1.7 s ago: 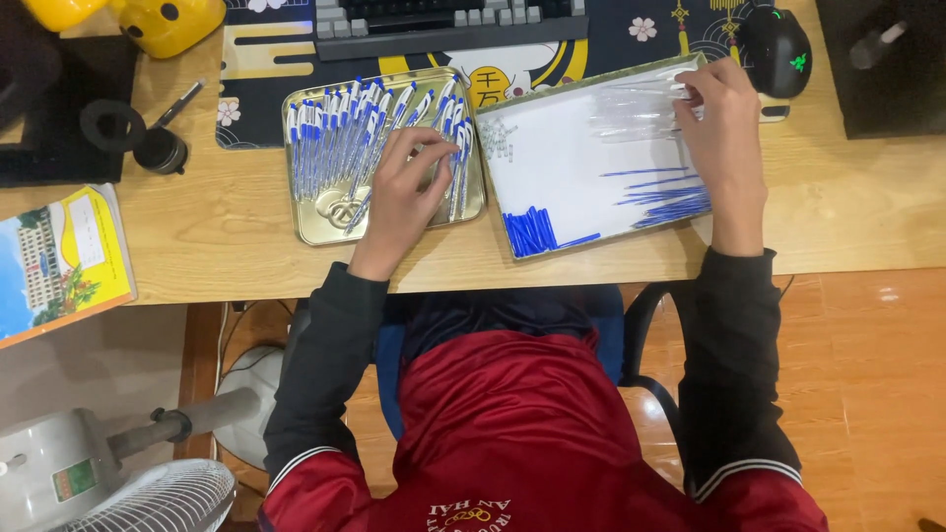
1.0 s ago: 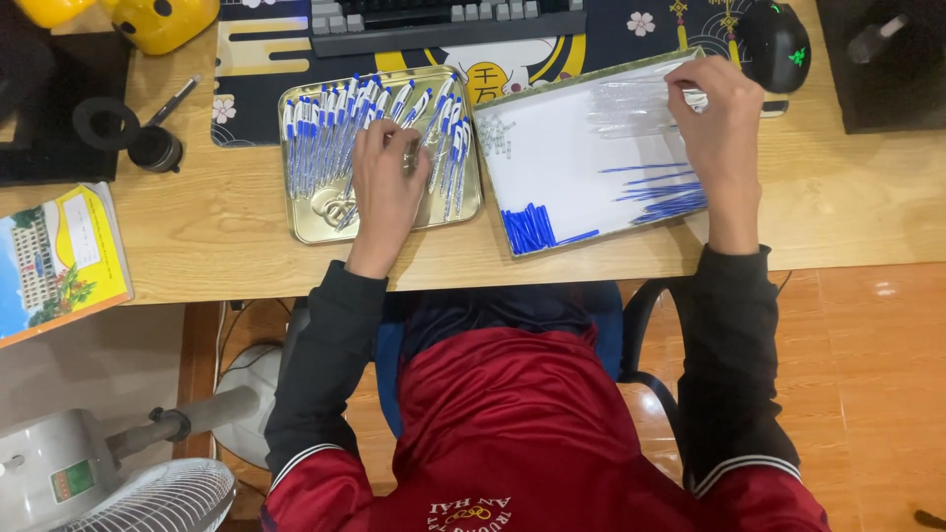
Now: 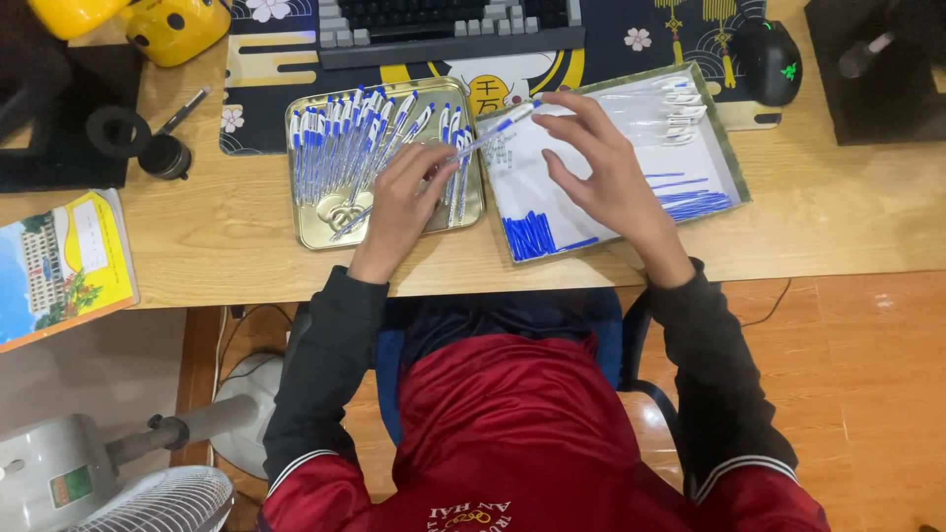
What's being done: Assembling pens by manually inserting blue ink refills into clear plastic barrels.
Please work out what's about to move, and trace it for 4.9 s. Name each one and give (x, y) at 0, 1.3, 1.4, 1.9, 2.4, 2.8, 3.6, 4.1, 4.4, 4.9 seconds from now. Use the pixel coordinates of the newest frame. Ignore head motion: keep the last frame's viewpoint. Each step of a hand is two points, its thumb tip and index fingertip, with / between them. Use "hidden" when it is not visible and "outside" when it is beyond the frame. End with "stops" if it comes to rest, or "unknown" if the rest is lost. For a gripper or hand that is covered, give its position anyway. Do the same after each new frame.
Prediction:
clear pen barrel with white clip: (492, 132) (508, 152) (505, 151) (494, 141) (496, 147) (500, 157) (508, 163) (505, 167) stops
short blue pen plunger: hidden hidden hidden hidden hidden hidden hidden (547, 145) (572, 127) (541, 194)
left hand: (457, 170)/(457, 151) (474, 194)/(486, 178) (477, 200)/(488, 189) (474, 190)/(484, 196) (477, 201)/(488, 201) (480, 207)/(493, 192) (474, 195)/(495, 190) (466, 189)/(473, 214) (455, 184)/(457, 215) (458, 179)/(457, 211)
right hand: (547, 153)/(531, 120) (521, 153)/(517, 138) (513, 154)/(511, 140) (494, 192)/(505, 201) (495, 200)/(513, 212) (488, 209)/(505, 214) (537, 139)/(528, 128) (561, 136)/(541, 133) (598, 114)/(584, 114) (540, 199)/(532, 192)

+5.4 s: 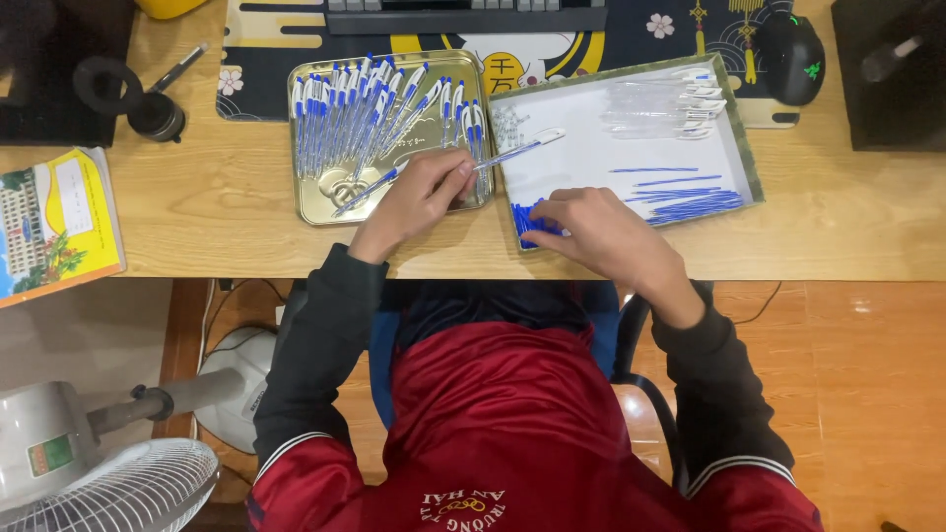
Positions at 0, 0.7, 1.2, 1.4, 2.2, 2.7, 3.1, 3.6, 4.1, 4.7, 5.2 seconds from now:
clear pen barrel with white clip: (514, 151) (519, 170) (510, 159) (507, 162) (489, 127) (465, 112) (456, 112) (524, 141) (572, 104) (672, 77) (661, 79)
thin blue ink refill: hidden hidden hidden hidden (583, 133) (586, 135) (651, 167) stops
left hand: (471, 164)/(465, 199) (476, 168)/(491, 166) (478, 164)/(494, 154) (482, 166)/(496, 151) (457, 134)/(468, 119) (441, 125)/(448, 111) (439, 126)/(446, 110) (475, 158)/(484, 136) (448, 129)/(462, 110) (422, 115)/(440, 109) (454, 143)/(442, 118)
right hand: (529, 235)/(532, 224) (562, 184)/(548, 168) (558, 181)/(548, 155) (558, 179)/(548, 166) (598, 146)/(594, 132) (620, 146)/(616, 131) (687, 163)/(687, 147) (587, 162)/(583, 121) (601, 108)/(602, 98) (701, 80)/(702, 68) (707, 85)/(701, 75)

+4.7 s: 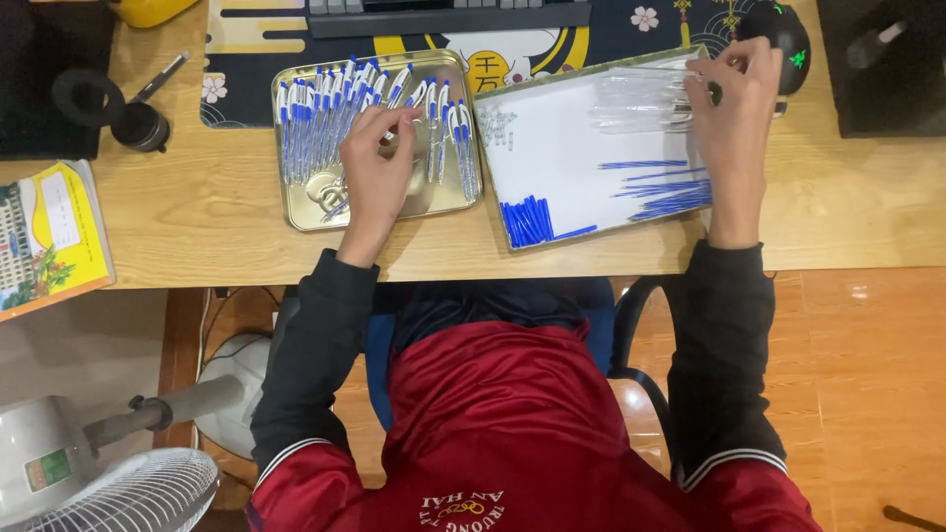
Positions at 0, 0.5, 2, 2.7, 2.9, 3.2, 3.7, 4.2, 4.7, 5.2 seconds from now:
clear pen barrel with white clip: hidden (408, 109) (473, 120) (486, 157) (498, 165) (486, 140) (485, 142) (488, 151) (483, 154) (495, 149)
left hand: (408, 118)/(425, 111) (442, 145)/(429, 120) (434, 138)/(447, 143) (473, 180)/(491, 181) (483, 198)/(491, 185) (474, 186)/(487, 179) (472, 183)/(472, 170) (470, 192)/(470, 185) (467, 200)/(460, 192) (478, 192)/(476, 186)
right hand: (687, 72)/(688, 61) (694, 77)/(688, 68) (554, 152)/(535, 120) (500, 177)/(487, 130) (511, 159)/(508, 158) (504, 168)/(489, 166) (480, 197)/(482, 198) (478, 206)/(490, 206) (469, 204)/(476, 202) (489, 189)/(489, 184)

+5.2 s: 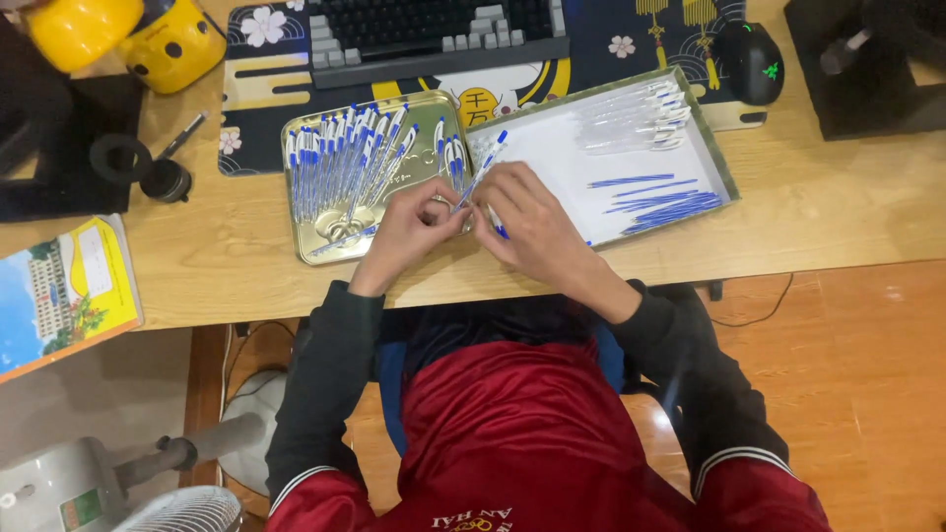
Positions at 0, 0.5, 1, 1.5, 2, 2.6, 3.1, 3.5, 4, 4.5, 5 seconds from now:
clear pen barrel with white clip: (479, 173) (482, 182) (487, 183) (472, 191) (473, 189) (473, 192) (469, 195) (462, 190) (434, 163) (429, 160) (427, 160)
short blue pen plunger: hidden hidden (520, 162) (568, 141) (534, 225) hidden hidden hidden hidden hidden hidden
left hand: (467, 214)/(464, 208) (465, 216)/(466, 206) (456, 200)/(466, 215) (444, 194)/(452, 225) (442, 194)/(452, 223) (445, 198)/(451, 224) (458, 203)/(462, 191) (447, 189)/(446, 178) (418, 170)/(419, 158) stops
right hand: (474, 210)/(474, 205) (519, 154)/(506, 145) (536, 159)/(524, 153) (590, 136)/(583, 124) (543, 219)/(534, 216) (512, 207)/(505, 197) (514, 201)/(495, 186) (505, 200)/(492, 193) (528, 166)/(521, 155) (541, 163)/(535, 151) (543, 164)/(539, 152)

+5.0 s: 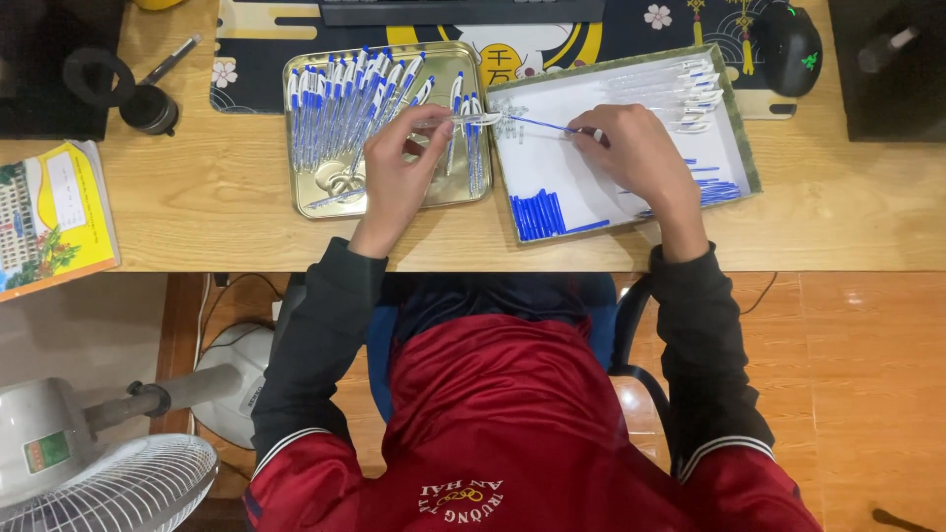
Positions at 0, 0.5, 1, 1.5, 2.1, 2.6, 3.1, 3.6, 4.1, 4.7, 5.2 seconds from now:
clear pen barrel with white clip: (457, 120) (455, 119) (456, 121) (457, 120) (465, 118) (492, 161) (583, 94) (655, 77) (654, 76) hidden hidden
thin blue ink refill: (550, 126) (557, 126) (612, 145) (647, 161) hidden hidden hidden hidden hidden hidden hidden
left hand: (450, 123)/(450, 112) (452, 128)/(452, 114) (450, 132)/(454, 118) (452, 130)/(452, 116) (449, 126)/(451, 109) (486, 177)/(495, 153) (453, 130)/(461, 110) (457, 144)/(458, 117) (442, 148)/(451, 127) (439, 139)/(437, 123) (440, 130)/(443, 129)
right hand: (575, 138)/(572, 124) (587, 139)/(582, 125) (644, 144)/(637, 137) (655, 146)/(656, 145) (637, 140)/(632, 133) (532, 181)/(515, 158) (617, 99)/(612, 92) (690, 80)/(688, 71) (694, 84)/(691, 62) (689, 69)/(673, 74) (665, 81)/(650, 78)

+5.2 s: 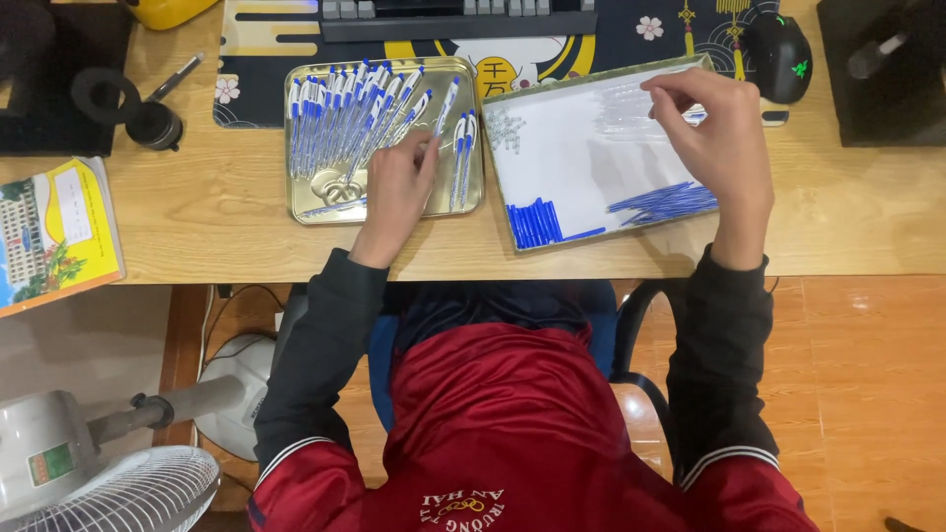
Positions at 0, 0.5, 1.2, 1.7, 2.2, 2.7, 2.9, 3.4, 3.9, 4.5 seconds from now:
clear pen barrel with white clip: (442, 118) (481, 131) (508, 151) (506, 153) (507, 155) (514, 155) (513, 161) (508, 171) (482, 147) (483, 155)
short blue pen plunger: hidden hidden hidden hidden hidden hidden hidden (547, 169) (583, 168) (522, 201)
left hand: (438, 141)/(442, 141) (478, 170)/(473, 158) (484, 179)/(499, 172) (483, 180)/(500, 172) (482, 187)/(498, 177) (482, 184)/(499, 171) (476, 176)/(498, 170) (476, 165)/(487, 177) (449, 145)/(464, 158) (459, 151)/(468, 168)
right hand: (656, 91)/(641, 88) (543, 183)/(539, 182) (501, 209)/(498, 208) (497, 207)/(499, 208) (495, 212)/(497, 209) (515, 192)/(510, 190) (543, 153)/(533, 118) (555, 175)/(539, 161) (587, 179)/(581, 166) (520, 227)/(543, 231)

